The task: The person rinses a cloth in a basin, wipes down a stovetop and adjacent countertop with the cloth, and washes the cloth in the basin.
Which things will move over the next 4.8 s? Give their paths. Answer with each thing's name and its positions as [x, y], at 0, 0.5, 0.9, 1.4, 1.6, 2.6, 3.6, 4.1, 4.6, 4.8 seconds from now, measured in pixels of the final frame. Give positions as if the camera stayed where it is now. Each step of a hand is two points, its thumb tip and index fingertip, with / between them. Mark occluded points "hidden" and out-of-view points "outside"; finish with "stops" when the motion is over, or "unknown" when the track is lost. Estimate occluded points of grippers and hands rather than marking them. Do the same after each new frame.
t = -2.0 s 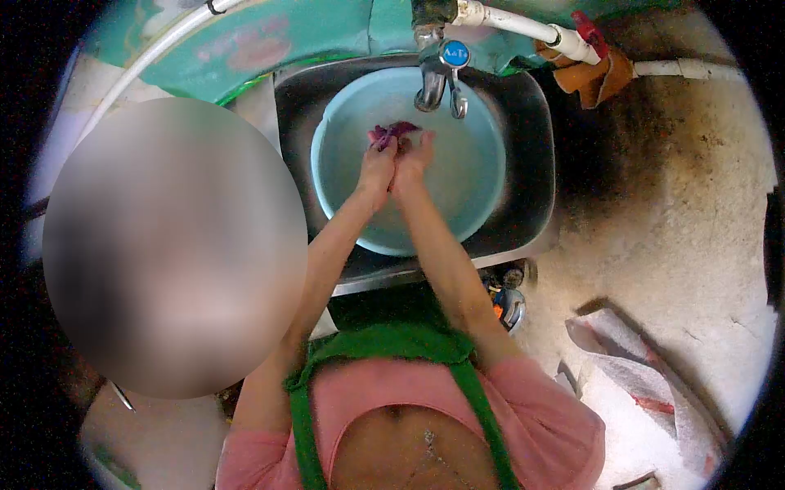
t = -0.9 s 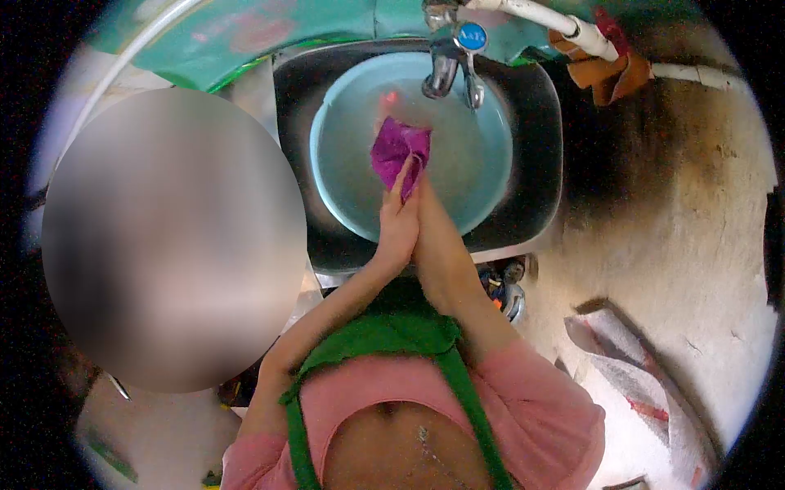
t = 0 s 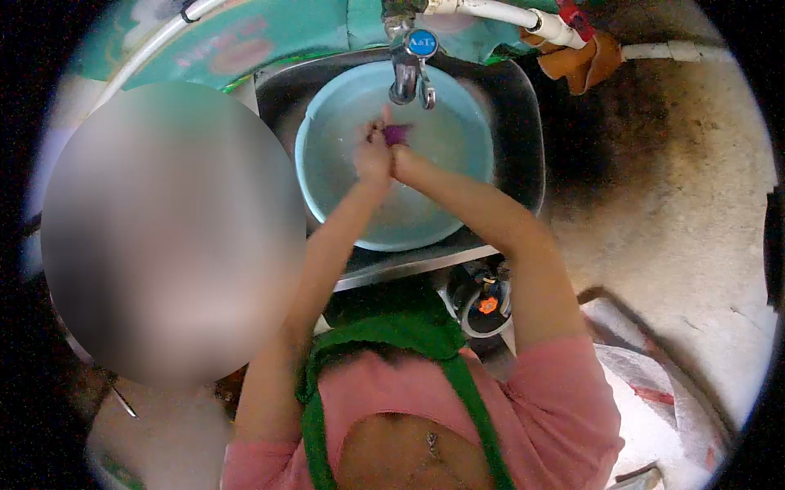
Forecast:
purple cloth: [391, 135] [367, 154] [375, 145] [360, 146] [358, 156] [392, 139] [396, 119] [366, 118] [382, 154] [369, 161]
left hand: [376, 131]/[372, 123] [366, 149]/[380, 150] [366, 140]/[384, 138] [359, 137]/[379, 137] [371, 147]/[388, 149] [391, 139]/[379, 129] [382, 171]/[383, 167] [371, 125]/[394, 121] [365, 154]/[377, 158] [356, 144]/[380, 145]
right hand: [359, 149]/[357, 137] [373, 148]/[372, 139] [359, 149]/[361, 141] [347, 158]/[357, 151] [364, 134]/[372, 136] [365, 168]/[361, 156] [359, 161]/[360, 156] [367, 131]/[373, 125] [386, 118]/[389, 117] [363, 155]/[364, 149]

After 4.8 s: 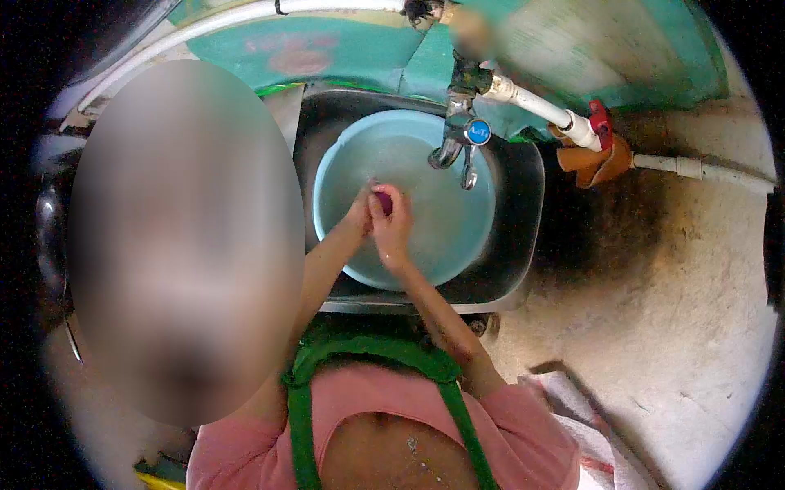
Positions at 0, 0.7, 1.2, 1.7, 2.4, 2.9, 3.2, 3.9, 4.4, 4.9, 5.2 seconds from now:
purple cloth: [383, 201] [391, 191] [339, 161] [462, 217] [409, 139] [428, 233] [358, 234] [442, 220] [405, 180] [404, 208] [392, 207]
left hand: [375, 181]/[395, 189] [320, 220]/[304, 202] [319, 225]/[328, 228] [315, 221]/[327, 229] [316, 221]/[326, 233] [320, 223]/[326, 232] [318, 220]/[328, 228] [321, 222]/[327, 225] [318, 222]/[329, 222] [374, 201]/[385, 205] [381, 196]/[407, 205]
right hand: [382, 195]/[382, 189] [400, 171]/[399, 167] [321, 164]/[342, 145] [482, 231]/[476, 226] [426, 157]/[408, 144] [426, 262]/[423, 258] [343, 240]/[344, 227] [417, 245]/[420, 229] [397, 191]/[398, 177] [390, 215]/[392, 205] [389, 201]/[392, 194]

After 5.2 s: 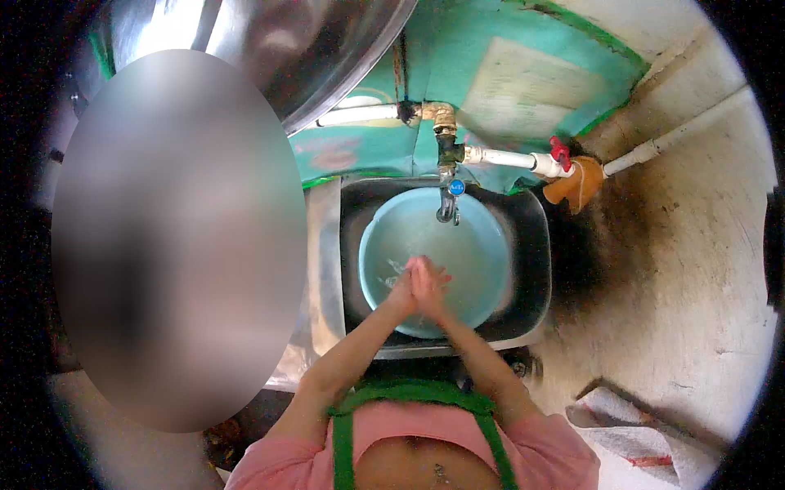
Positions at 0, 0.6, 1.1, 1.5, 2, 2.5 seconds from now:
purple cloth: [423, 268] [403, 268] [409, 266] [420, 249] [424, 267] [410, 247]
left hand: [411, 258]/[434, 263] [409, 260]/[427, 262] [404, 261]/[419, 262] [392, 253]/[394, 257] [404, 259]/[396, 259] [411, 253]/[423, 257]
right hand: [419, 262]/[421, 256] [407, 260]/[412, 263] [402, 269]/[406, 266] [448, 229]/[452, 226] [465, 265]/[464, 249] [418, 256]/[419, 247]

